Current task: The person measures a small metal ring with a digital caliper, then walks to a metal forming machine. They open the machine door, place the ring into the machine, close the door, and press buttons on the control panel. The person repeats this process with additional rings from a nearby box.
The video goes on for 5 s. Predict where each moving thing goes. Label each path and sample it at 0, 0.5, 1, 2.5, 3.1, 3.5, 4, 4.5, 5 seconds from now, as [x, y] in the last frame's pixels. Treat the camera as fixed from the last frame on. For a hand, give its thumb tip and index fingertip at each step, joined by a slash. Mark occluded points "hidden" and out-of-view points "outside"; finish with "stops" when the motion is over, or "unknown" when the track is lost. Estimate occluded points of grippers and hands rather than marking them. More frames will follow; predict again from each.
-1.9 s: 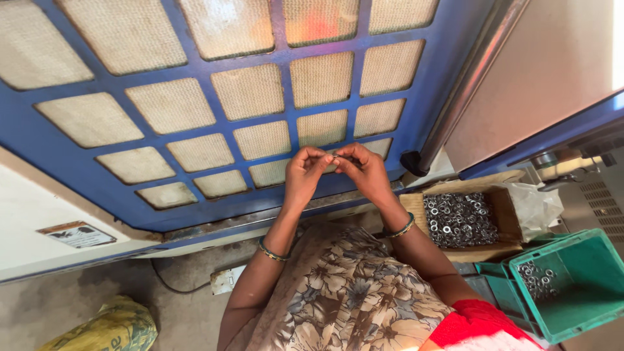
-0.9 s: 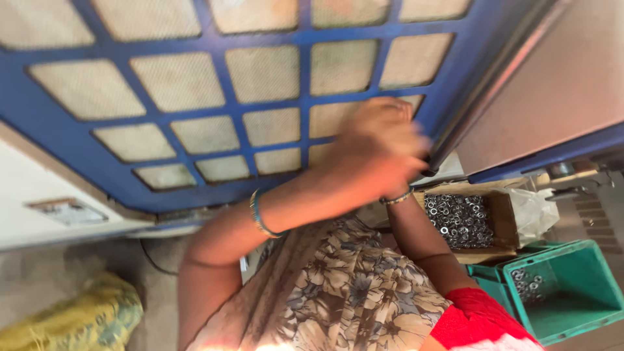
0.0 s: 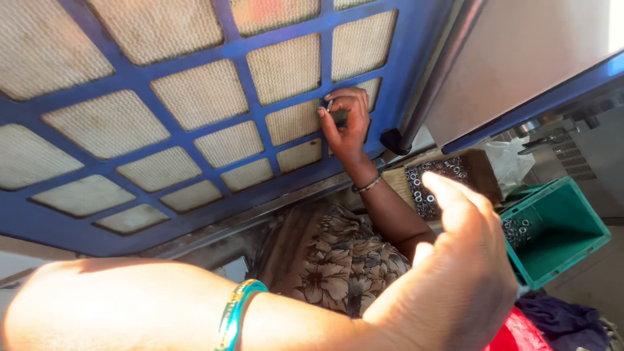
small metal ring: [329, 105] [336, 103] [344, 93] [346, 52] [343, 52] [337, 53] [336, 57] [333, 60] [332, 62]
left hand: [510, 284]/[534, 263] [466, 287]/[499, 261] [366, 244]/[389, 196] [262, 108]/[249, 85] [247, 114]/[242, 100] [247, 115]/[240, 99] [247, 112]/[240, 97] [253, 120]/[239, 99] [253, 121]/[238, 100]
right hand: [322, 107]/[335, 108] [328, 106]/[340, 107] [338, 98]/[348, 97] [337, 51]/[350, 55] [337, 52]/[351, 54] [335, 54]/[348, 53] [331, 61]/[345, 60] [329, 65]/[344, 62] [327, 67]/[342, 65]

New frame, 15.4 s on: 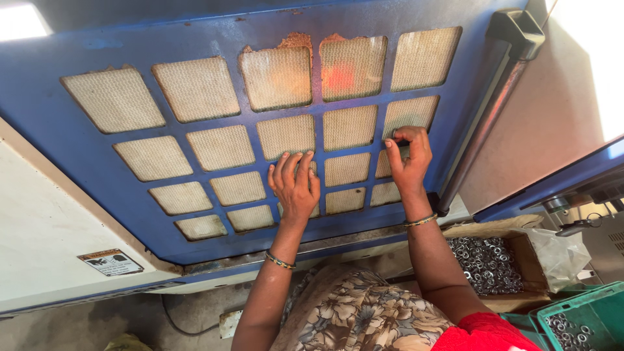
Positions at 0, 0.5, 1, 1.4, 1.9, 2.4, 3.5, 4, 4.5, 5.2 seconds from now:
right hand: [387, 138]/[397, 136] [391, 139]/[399, 137] [391, 138]/[397, 136] [391, 138]/[397, 136] [387, 138]/[394, 135] [380, 143]/[386, 136] [377, 148]/[385, 142] [382, 151]/[388, 145] stops

